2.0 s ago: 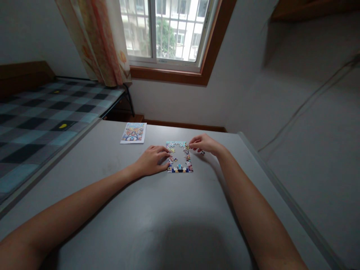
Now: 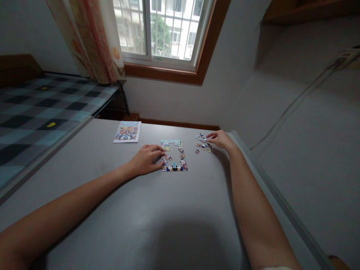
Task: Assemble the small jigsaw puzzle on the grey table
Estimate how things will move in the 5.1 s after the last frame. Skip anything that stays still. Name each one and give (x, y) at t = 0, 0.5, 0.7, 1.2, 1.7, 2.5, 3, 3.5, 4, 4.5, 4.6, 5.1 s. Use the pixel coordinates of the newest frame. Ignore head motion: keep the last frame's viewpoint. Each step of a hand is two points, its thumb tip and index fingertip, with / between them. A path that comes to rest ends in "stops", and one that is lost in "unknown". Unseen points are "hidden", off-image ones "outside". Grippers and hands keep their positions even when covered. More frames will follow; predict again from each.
small jigsaw piece: hidden (203, 141) (203, 142) (186, 143) (179, 146) (177, 149) stops
right hand: (207, 142)/(206, 140) (203, 142)/(203, 141) (203, 143)/(204, 142) (185, 142)/(186, 141) (178, 145)/(179, 144) (177, 149)/(176, 149) (181, 151)/(180, 151) (179, 151)/(178, 151) (178, 153)/(178, 152) (178, 151)/(177, 153) (178, 152)/(178, 153) (179, 148)/(181, 148)

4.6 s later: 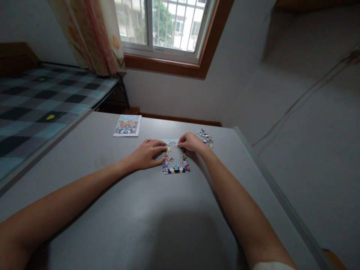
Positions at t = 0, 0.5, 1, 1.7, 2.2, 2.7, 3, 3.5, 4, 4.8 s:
light blue jigsaw piece: hidden hidden (203, 136) (202, 136) (195, 130) (182, 136) (177, 141) (175, 143) stops
right hand: (179, 146)/(179, 148) (180, 142)/(182, 143) (213, 129)/(213, 129) (202, 137)/(202, 135) (196, 132)/(194, 129) (181, 137)/(181, 136) (175, 142)/(177, 141) (175, 144)/(175, 144) stops

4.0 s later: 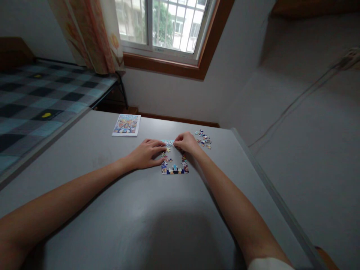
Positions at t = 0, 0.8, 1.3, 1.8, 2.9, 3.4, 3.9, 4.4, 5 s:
light blue jigsaw piece: hidden hidden hidden hidden (197, 134) (197, 134) (198, 133) (196, 135) (171, 141)
right hand: (176, 144)/(175, 144) (175, 144)/(172, 144) (176, 142)/(172, 143) (178, 147)/(171, 146) (205, 137)/(205, 136) (208, 143)/(206, 143) (199, 133)/(200, 130) (197, 135)/(198, 133) (171, 142)/(172, 142)

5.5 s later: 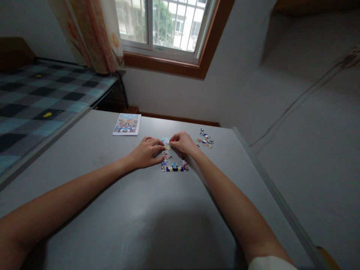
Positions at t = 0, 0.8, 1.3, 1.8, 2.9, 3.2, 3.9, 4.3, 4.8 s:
right hand: (171, 144)/(169, 143) (171, 144)/(170, 145) (192, 125)/(191, 126) (210, 133)/(211, 133) (214, 133)/(215, 132) (206, 136)/(208, 135) (210, 145)/(210, 142) (211, 145)/(211, 142) (213, 146)/(214, 143)

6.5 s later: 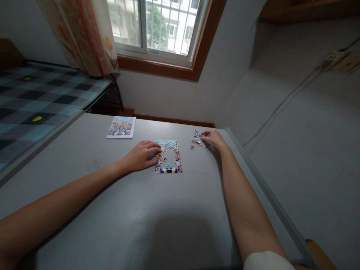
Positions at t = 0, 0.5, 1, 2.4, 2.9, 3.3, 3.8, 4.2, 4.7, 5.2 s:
multicoloured jigsaw piece: (201, 137) (203, 138) (209, 138) (177, 139) (168, 145) stops
right hand: (201, 139)/(200, 137) (203, 139)/(204, 138) (209, 139)/(209, 137) (178, 139)/(177, 139) (169, 146)/(167, 145) (168, 146)/(167, 146) (169, 146)/(167, 146) (168, 145)/(165, 147) (175, 140)/(173, 141) (207, 134)/(205, 134)

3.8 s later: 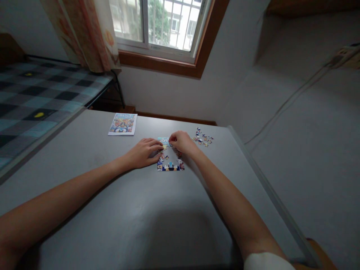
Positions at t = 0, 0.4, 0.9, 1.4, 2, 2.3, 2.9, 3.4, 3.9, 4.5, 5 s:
left hand: (161, 156)/(165, 152) (161, 156)/(165, 152) (161, 156)/(165, 151) (162, 156)/(164, 152) (161, 153)/(164, 148) (161, 153)/(164, 148) (160, 153)/(162, 151) (159, 152)/(163, 148) (155, 149)/(158, 141) (158, 150)/(158, 146) (156, 146)/(156, 142)
right hand: (171, 143)/(169, 144) (170, 143)/(167, 145) (177, 137)/(174, 138) (209, 131)/(207, 131) (213, 126)/(212, 127) (222, 127)/(220, 128) (218, 138)/(215, 136) (218, 139)/(215, 137) (217, 139)/(214, 138) (215, 138)/(213, 137) (214, 139)/(213, 140)

